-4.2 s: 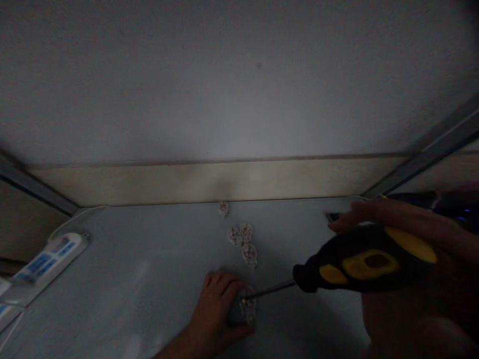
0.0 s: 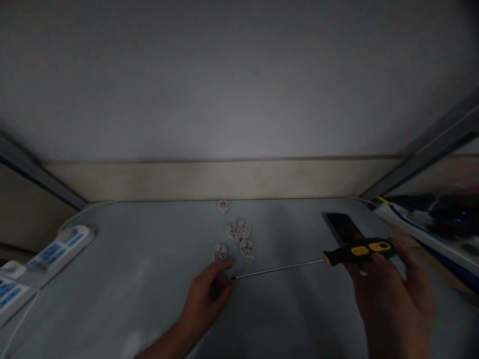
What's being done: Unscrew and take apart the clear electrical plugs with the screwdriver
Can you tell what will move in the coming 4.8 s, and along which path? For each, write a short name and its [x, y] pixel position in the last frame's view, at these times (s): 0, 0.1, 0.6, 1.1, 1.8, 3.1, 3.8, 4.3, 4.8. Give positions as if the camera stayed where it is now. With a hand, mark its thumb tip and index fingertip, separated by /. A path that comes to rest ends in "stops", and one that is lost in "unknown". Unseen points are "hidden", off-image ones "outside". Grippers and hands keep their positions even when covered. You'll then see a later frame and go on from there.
black and yellow screwdriver: [330, 258] [328, 259] [307, 263] [273, 264] [273, 269] stops
clear plug shell: [221, 253] [221, 253] [221, 253] [217, 252] [205, 245] [241, 329] [243, 330] [248, 318] [258, 306]
white plug insert: hidden hidden hidden hidden hidden [235, 339] [238, 337] [233, 326] [216, 301]
left hand: [228, 284]/[232, 268] [227, 283]/[232, 275] [238, 299]/[240, 303] [219, 269]/[225, 263] [205, 257]/[212, 237] outside/[241, 324] [250, 358]/[243, 328] [236, 344]/[234, 311] [207, 304]/[214, 279]
right hand: [369, 251]/[395, 240] [368, 253]/[390, 240] [340, 261]/[351, 248] [301, 268]/[299, 253] [298, 278]/[288, 259] [236, 335]/[238, 316] [239, 337]/[233, 321] [249, 317]/[241, 304] [259, 300]/[251, 288]

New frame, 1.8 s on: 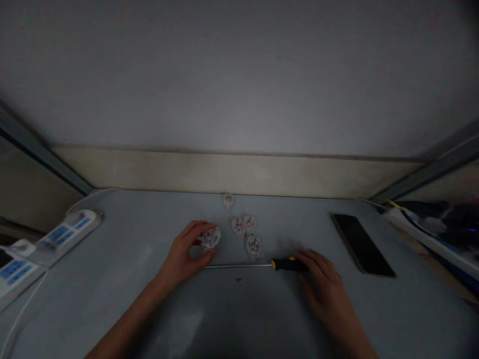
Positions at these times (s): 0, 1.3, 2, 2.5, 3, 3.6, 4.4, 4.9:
clear plug shell: [210, 237] [245, 320] [246, 321] [251, 311] [262, 300] [271, 293] [269, 285] [247, 324]
white plug insert: hidden [240, 328] [243, 328] [238, 316] [222, 291] [225, 287] [218, 271] [218, 271]
left hand: [212, 249]/[219, 229] [250, 353]/[247, 317] [255, 349]/[249, 321] [241, 334]/[239, 304] [212, 294]/[219, 271] [215, 298]/[222, 285] [218, 308]/[219, 290] [250, 346]/[247, 299]
right hand: [304, 275]/[294, 256] [240, 326]/[243, 308] [244, 328]/[237, 312] [255, 310]/[245, 297] [265, 295]/[256, 283] [274, 288]/[267, 272] [270, 276]/[264, 264] [255, 315]/[245, 288]

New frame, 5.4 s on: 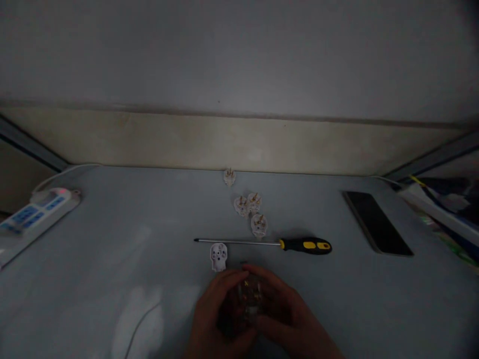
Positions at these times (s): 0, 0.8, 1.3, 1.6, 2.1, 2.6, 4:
clear plug shell: [251, 297] [253, 297] [246, 285] [247, 285] [251, 285] [252, 285] [255, 286]
left hand: [250, 317]/[249, 277] [254, 307]/[254, 286] [245, 291]/[240, 269] [246, 288]/[238, 271] [251, 291]/[240, 277] [252, 289]/[239, 273] [256, 292]/[243, 276]
right hand: [251, 319]/[243, 269] [256, 325]/[248, 262] [258, 300]/[255, 259] [267, 303]/[265, 279] [264, 291]/[260, 288] [265, 293]/[269, 296] [268, 294]/[268, 295]

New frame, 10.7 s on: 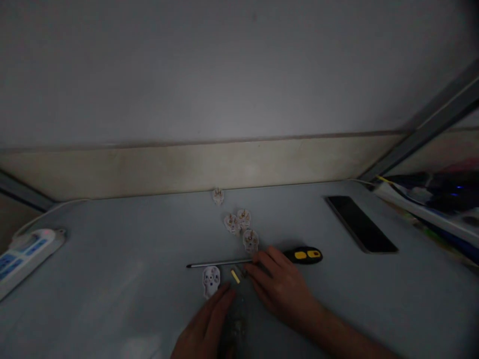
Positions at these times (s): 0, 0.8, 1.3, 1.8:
clear plug shell: [237, 321] [238, 312] [243, 315] [245, 316]
left hand: [211, 338]/[233, 291] [226, 331]/[227, 293] [239, 335]/[233, 296] [241, 341]/[233, 299]
right hand: [253, 274]/[245, 270] [249, 267]/[247, 269] [258, 263]/[254, 266] [252, 290]/[247, 285]

